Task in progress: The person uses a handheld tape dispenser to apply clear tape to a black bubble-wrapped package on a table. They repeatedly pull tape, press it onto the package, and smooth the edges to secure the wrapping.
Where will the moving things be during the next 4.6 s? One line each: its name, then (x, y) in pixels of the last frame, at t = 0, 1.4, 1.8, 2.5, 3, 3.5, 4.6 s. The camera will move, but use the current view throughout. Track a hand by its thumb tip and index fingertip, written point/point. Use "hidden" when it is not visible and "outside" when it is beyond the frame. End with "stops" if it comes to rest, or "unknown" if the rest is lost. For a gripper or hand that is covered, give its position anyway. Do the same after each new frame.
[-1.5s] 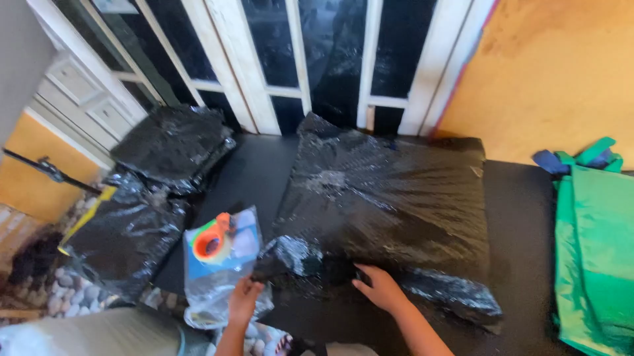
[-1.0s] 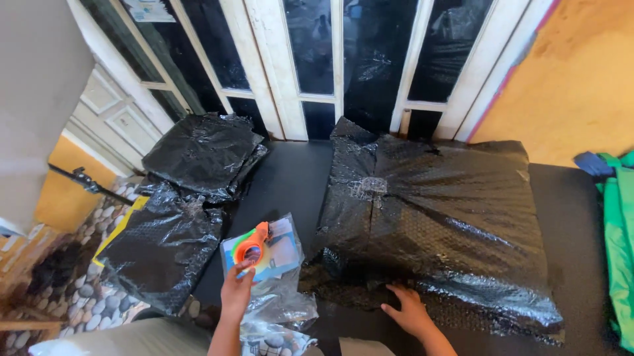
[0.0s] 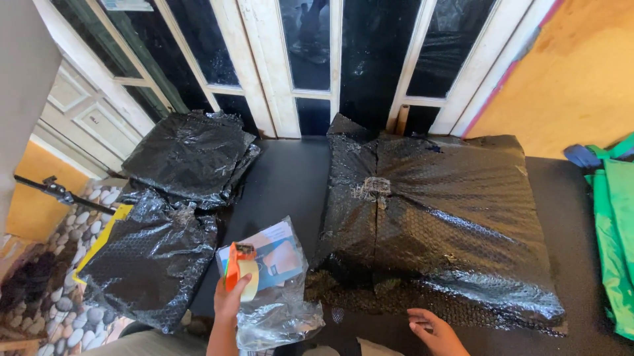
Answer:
orange and green tape dispenser with tape roll: (241, 271) (370, 320) (396, 329) (386, 349) outside outside outside
strip of clear tape: hidden hidden hidden hidden hidden outside (391, 332)
left hand: (248, 273)/(235, 276) outside/(353, 293) outside/(372, 318) outside outside outside outside
right hand: (412, 320)/(407, 312) (392, 300)/(401, 271) (431, 307)/(437, 308) (422, 322)/(433, 328) (372, 344)/(381, 349) (367, 327)/(377, 331) (386, 317)/(398, 323)

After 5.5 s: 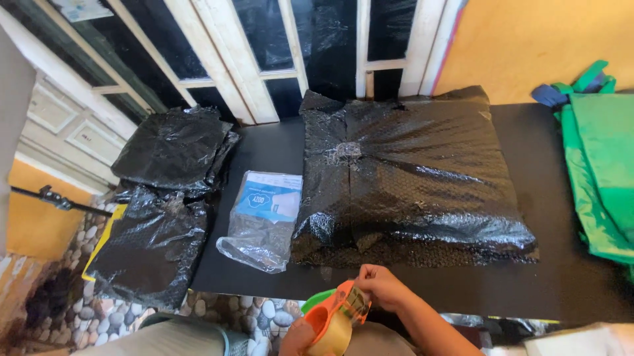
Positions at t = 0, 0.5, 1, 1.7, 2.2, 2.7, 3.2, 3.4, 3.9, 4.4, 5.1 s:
orange and green tape dispenser with tape roll: (343, 314) (339, 316) (373, 323) (391, 320) (397, 319) (392, 306) (365, 304) (356, 308) (349, 308) (361, 309) (363, 321)
strip of clear tape: (358, 294) (447, 301) (487, 323) (509, 324) (511, 323) (517, 322) stops
right hand: (357, 284)/(366, 284) (449, 296)/(450, 295) (486, 315)/(487, 316) (507, 312)/(511, 317) (510, 311)/(538, 321) (445, 287)/(454, 280) (393, 282)/(399, 287) (382, 283)/(390, 292) (375, 291)/(386, 292) (405, 281)/(415, 283) (409, 266)/(425, 271)

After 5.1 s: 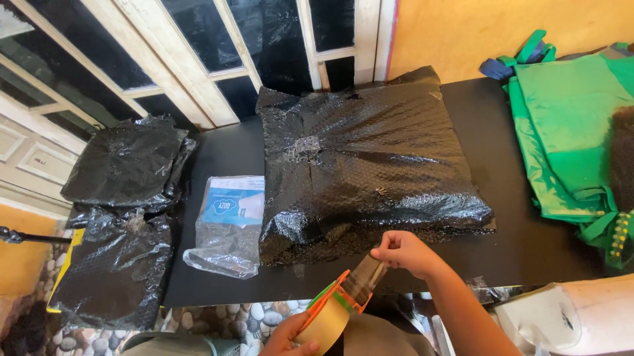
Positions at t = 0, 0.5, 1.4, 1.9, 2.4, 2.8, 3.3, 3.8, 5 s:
orange and green tape dispenser with tape roll: (331, 313) (332, 315) (328, 314) (355, 315) (367, 313) (365, 308) (343, 301) (320, 313) (331, 311)
strip of clear tape: (369, 272) (358, 286) (366, 293) (462, 284) (455, 295) (455, 294) stops
left hand: (320, 337)/(325, 317) (324, 339)/(318, 334) (320, 343)/(320, 330) (345, 334)/(334, 331) (359, 333)/(355, 317) (357, 330)/(353, 317) (337, 327)/(325, 310) (327, 335)/(311, 343) (334, 337)/(331, 320)
right hand: (371, 252)/(387, 255) (353, 265)/(368, 268) (370, 286)/(376, 286) (464, 277)/(460, 275) (451, 284)/(444, 285) (452, 285)/(452, 267) (378, 267)/(377, 253) (341, 283)/(348, 290) (364, 253)/(377, 257)

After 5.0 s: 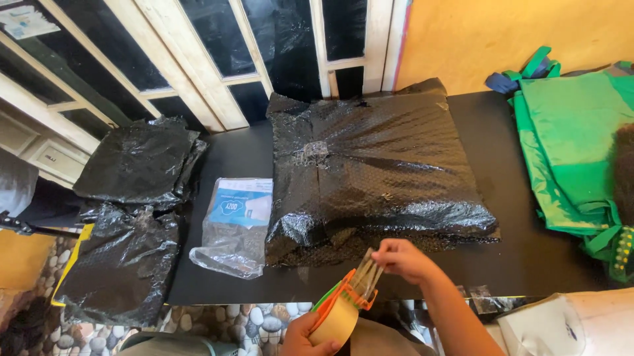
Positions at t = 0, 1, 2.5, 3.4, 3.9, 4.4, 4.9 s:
orange and green tape dispenser with tape roll: (338, 311) (335, 315) (351, 304) (300, 330) (296, 336) (309, 324) (307, 315)
strip of clear tape: (368, 273) (401, 283) hidden (429, 303) (429, 303) (429, 303) hidden
strip of clear tape: hidden hidden hidden hidden (329, 299) (336, 285) (340, 276)
left hand: (341, 337)/(337, 321) (334, 346)/(326, 316) (351, 339)/(333, 315) outside/(298, 328) outside (310, 348)/(308, 327) (312, 330)/(312, 316)
right hand: (372, 257)/(384, 260) (408, 280)/(408, 275) (390, 277)/(390, 262) (317, 302)/(329, 301) (335, 291)/(348, 294) (339, 270)/(354, 274) (345, 257)/(356, 260)

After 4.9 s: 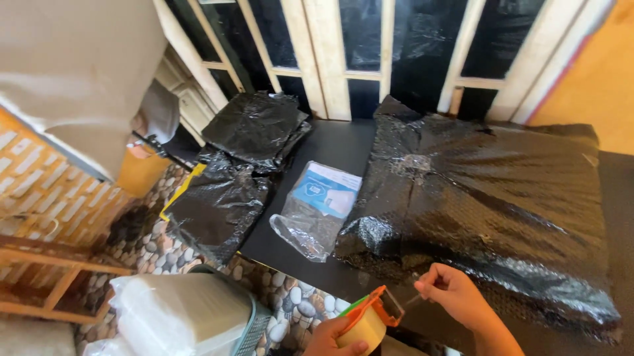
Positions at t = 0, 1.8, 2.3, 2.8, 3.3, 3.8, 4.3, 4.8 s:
orange and green tape dispenser with tape roll: (367, 320) hidden hidden (335, 321) (357, 325) (367, 339) (379, 344) (397, 340)
strip of clear tape: (407, 298) (380, 297) (381, 303) (397, 299) (450, 301) (483, 354) outside outside
right hand: (418, 281)/(429, 289) (376, 272)/(390, 278) (370, 294)/(383, 290) (395, 286)/(395, 284) (458, 309)/(462, 303) (484, 346)/(481, 347) (472, 353)/(472, 355) (476, 323)/(498, 337)

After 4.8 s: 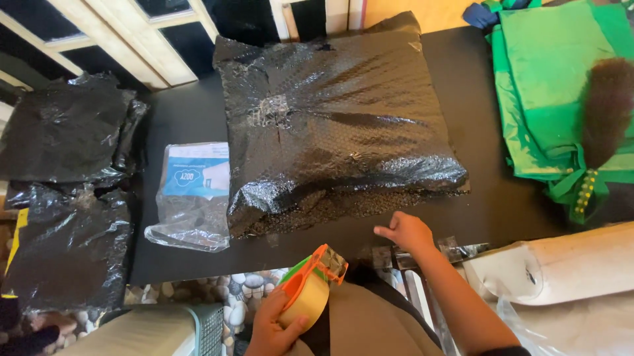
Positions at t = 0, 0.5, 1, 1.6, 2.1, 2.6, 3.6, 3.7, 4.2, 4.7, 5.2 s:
orange and green tape dispenser with tape roll: (309, 288) (304, 275) (283, 287) (279, 299) (285, 296) (298, 298) (277, 305) (278, 306) (283, 304) (294, 283) (288, 287)
strip of clear tape: hidden hidden hidden (313, 271) (321, 258) (323, 258) (361, 258) (360, 264) (361, 260) stops
left hand: (306, 315)/(301, 303) (310, 303)/(301, 297) (299, 306)/(276, 317) (285, 322)/(270, 323) (289, 308)/(273, 313) (291, 317)/(277, 323) (268, 329)/(249, 334) (268, 330)/(253, 334) (272, 327)/(260, 325) (287, 308)/(278, 294) (294, 306)/(283, 299)
right hand: (375, 229)/(394, 231) (327, 248)/(326, 235) (306, 264)/(314, 267) (319, 260)/(332, 261) (331, 244)/(344, 246) (317, 239)/(340, 239) (362, 252)/(362, 251) (362, 258)/(362, 258) (364, 259)/(365, 231) (315, 256)/(315, 239) (312, 256)/(317, 263)

